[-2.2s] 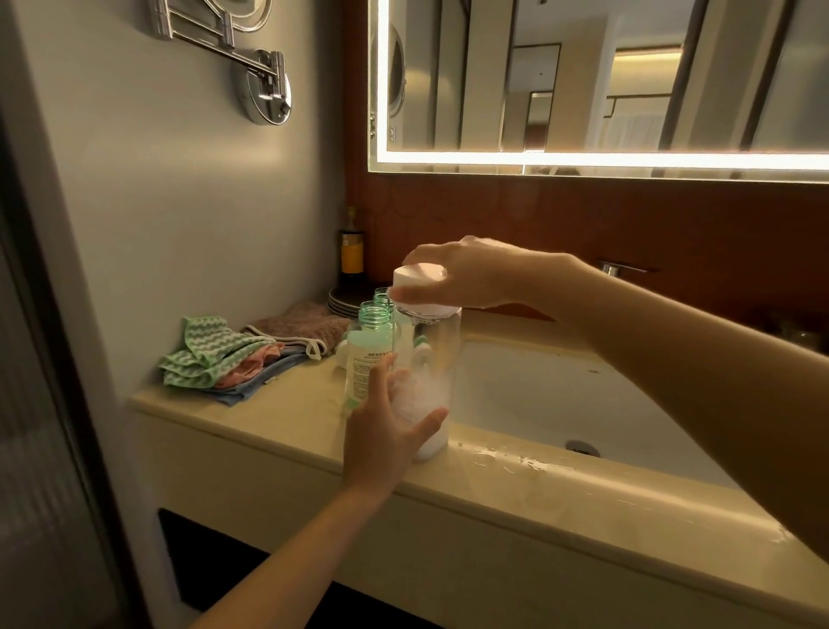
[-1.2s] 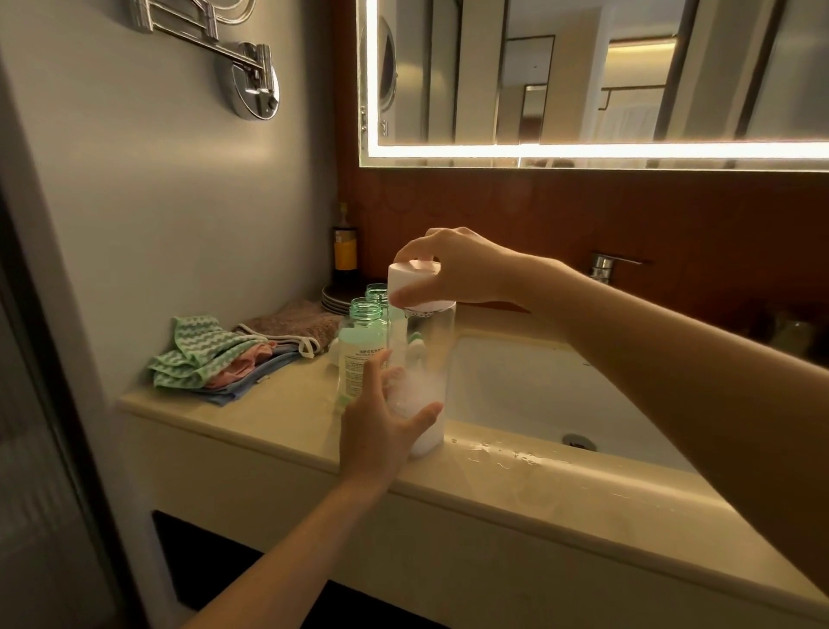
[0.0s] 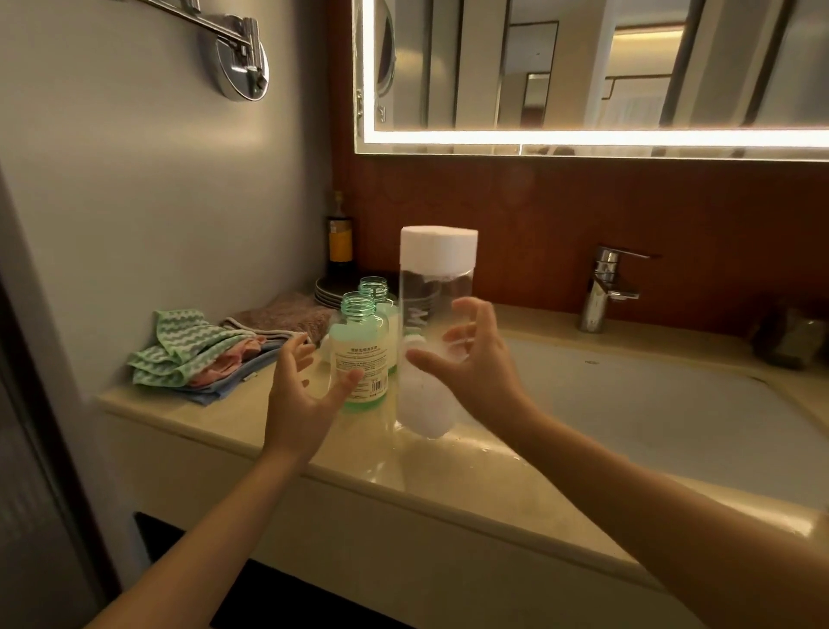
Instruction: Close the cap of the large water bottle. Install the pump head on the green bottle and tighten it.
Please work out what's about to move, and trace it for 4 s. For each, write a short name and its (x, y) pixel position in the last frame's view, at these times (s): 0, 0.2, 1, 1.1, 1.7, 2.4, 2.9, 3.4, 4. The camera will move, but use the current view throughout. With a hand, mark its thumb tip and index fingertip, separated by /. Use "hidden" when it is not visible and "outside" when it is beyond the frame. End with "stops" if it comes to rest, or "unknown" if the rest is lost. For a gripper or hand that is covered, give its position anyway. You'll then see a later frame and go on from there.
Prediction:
tall clear water bottle: (433, 348) (460, 313) (421, 291) (411, 292) (395, 268) stops
white water bottle cap: (438, 249) (475, 229) (435, 242) (426, 241) (414, 237) stops
green soap bottle: (359, 355) (359, 355) (351, 349) (351, 350) (351, 355) (360, 358) (369, 362) (369, 369) (370, 370)
green and white pump head: hidden (411, 348) (411, 348) (411, 348) (402, 346) (387, 261) (377, 197) (363, 295) (365, 295)
left hand: (358, 370)/(310, 332) (379, 367)/(324, 319) (375, 377)/(337, 333) (374, 376)/(337, 334) (376, 368)/(332, 330) (383, 374)/(344, 332) (392, 377)/(357, 342) stops
right hand: (404, 354)/(448, 301) (436, 317)/(481, 279) (416, 300)/(454, 275) (411, 300)/(446, 274) (403, 338)/(404, 321) (380, 276)/(397, 250) (371, 213)/(401, 187) (357, 316)/(378, 293) (365, 298)/(373, 290)

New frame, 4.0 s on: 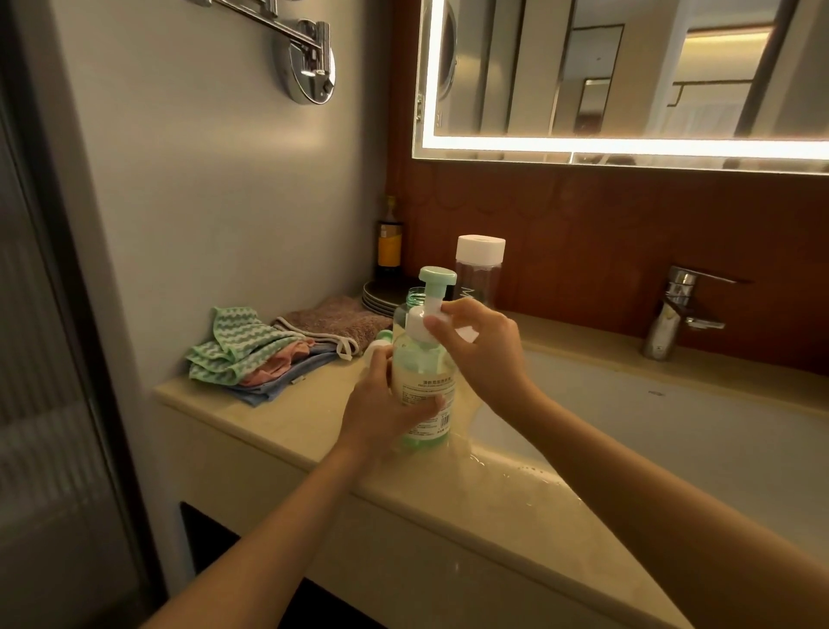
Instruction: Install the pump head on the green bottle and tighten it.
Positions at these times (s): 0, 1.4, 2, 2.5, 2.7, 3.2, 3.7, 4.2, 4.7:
right hand: (426, 313)/(433, 304) (424, 309)/(428, 296) (420, 314)/(441, 305) (415, 318)/(437, 293) (415, 320)/(419, 297) (422, 313)/(421, 299) (415, 325)/(425, 300) (405, 321)/(432, 304) (407, 314)/(438, 305)

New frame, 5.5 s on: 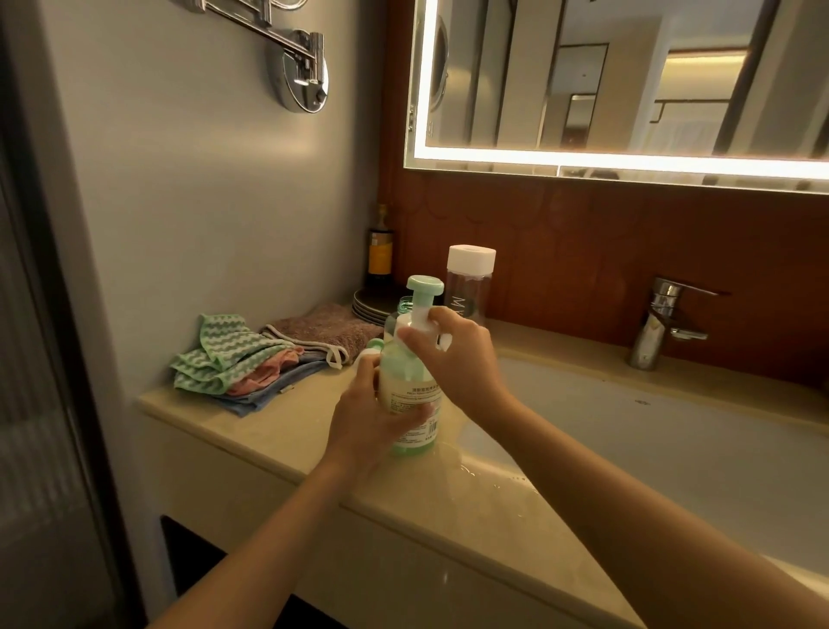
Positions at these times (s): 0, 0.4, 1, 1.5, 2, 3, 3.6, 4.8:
green soap bottle: (409, 394) (412, 396) (414, 398) (414, 396) (416, 398) (415, 398) (433, 409) (440, 377)
green and white pump head: (420, 315) (417, 315) (419, 317) (421, 318) (426, 320) (420, 319) (447, 326) (452, 308)
left hand: (433, 404)/(397, 362) (434, 406)/(397, 362) (438, 407)/(399, 363) (435, 404)/(398, 360) (436, 407)/(400, 363) (437, 408)/(401, 365) (444, 405)/(437, 352) (379, 374)/(364, 358)
right hand: (397, 324)/(416, 308) (407, 316)/(428, 316) (406, 329)/(433, 319) (412, 320)/(431, 320) (412, 326)/(428, 319) (402, 322)/(420, 310) (435, 335)/(431, 318) (428, 316)/(448, 302)

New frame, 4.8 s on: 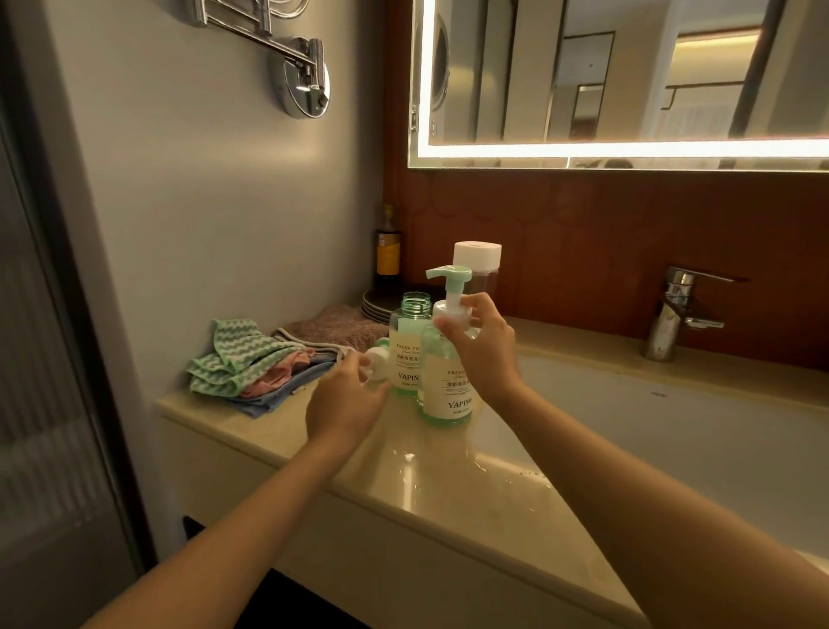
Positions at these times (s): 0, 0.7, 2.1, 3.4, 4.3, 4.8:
green soap bottle: (409, 345) (409, 345) (410, 342) (396, 394) (428, 408) (424, 409)
green and white pump head: (453, 302) (430, 269) stops
green and white pump head: (377, 361) (352, 361) (497, 335) (485, 293) (422, 318) (424, 322)
left hand: (388, 372)/(373, 356) (316, 363)/(305, 360) (426, 357)/(397, 311) (412, 415)/(381, 354) (442, 419)/(406, 355) (442, 416)/(405, 356)
right hand: (434, 312)/(455, 299) (419, 344)/(418, 351) (499, 341)/(504, 339) (484, 293)/(475, 296) (429, 315)/(432, 307) (404, 325)/(419, 305)

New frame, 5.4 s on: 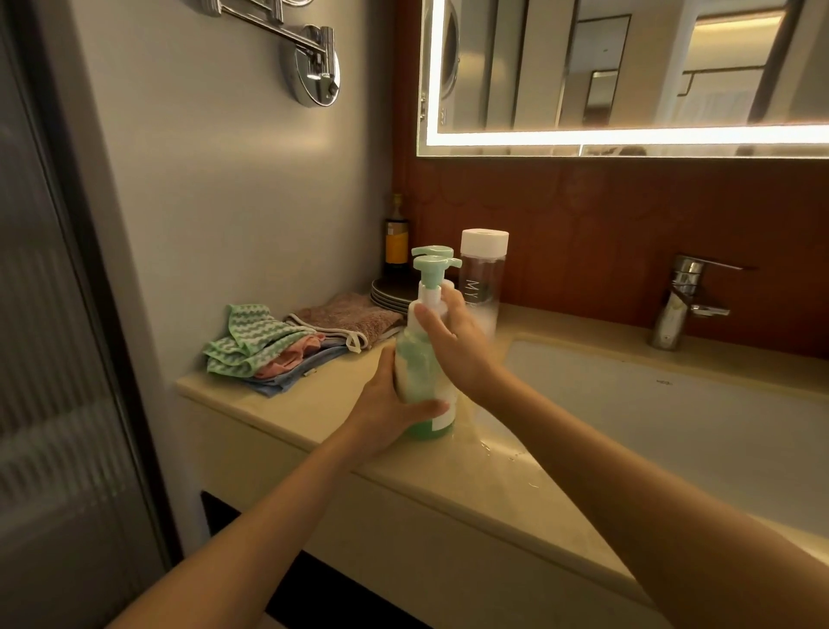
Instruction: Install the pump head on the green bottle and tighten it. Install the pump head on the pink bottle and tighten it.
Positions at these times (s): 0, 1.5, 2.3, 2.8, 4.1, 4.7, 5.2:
green soap bottle: (425, 381) (424, 381) (426, 382) (428, 383) (527, 413) hidden hidden
left hand: (448, 399)/(413, 340) (447, 400)/(416, 342) (448, 400)/(416, 340) (447, 400)/(416, 343) outside outside outside
right hand: (413, 298)/(431, 280) (419, 298)/(433, 279) (426, 310)/(443, 305) (412, 315)/(436, 296) outside outside outside

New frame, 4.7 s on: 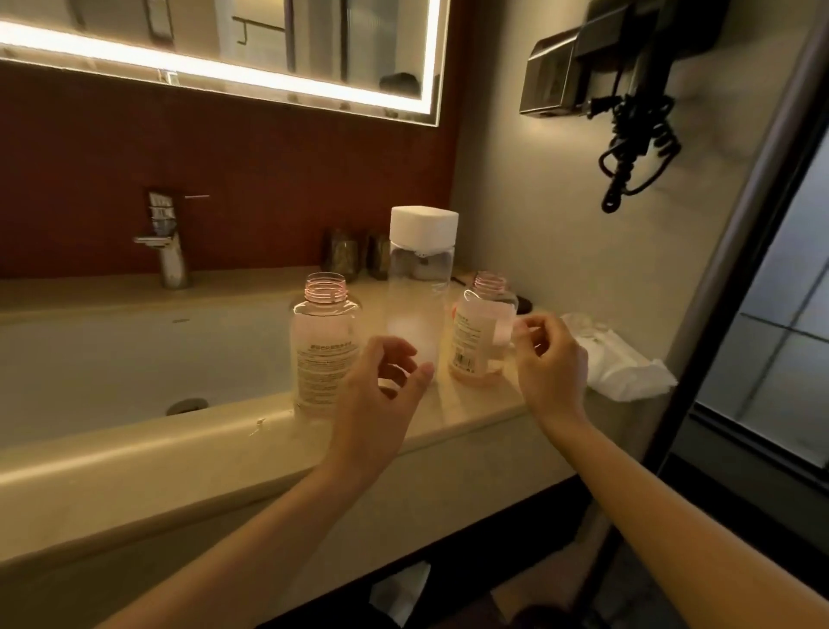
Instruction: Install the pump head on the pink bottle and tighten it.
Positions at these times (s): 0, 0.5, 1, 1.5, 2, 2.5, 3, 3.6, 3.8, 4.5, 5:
pink and white pump head: hidden hidden (519, 268) (432, 172) (369, 157) (319, 246) (324, 271) stops
left hand: (430, 364)/(417, 351) (456, 341)/(448, 336) (388, 322)/(384, 317) (324, 293)/(280, 271) (358, 350)/(312, 290) (356, 351)/(309, 294) (355, 354)/(313, 301) stops
right hand: (517, 319)/(516, 321) (505, 320)/(515, 316) (509, 259)/(522, 266) (431, 160)/(449, 150) (350, 168)/(389, 144) (306, 262)/(334, 234) (308, 286)/(337, 263) (323, 275)/(340, 256) (295, 275)/(315, 245) (322, 268)/(316, 259) (324, 271)/(315, 258)

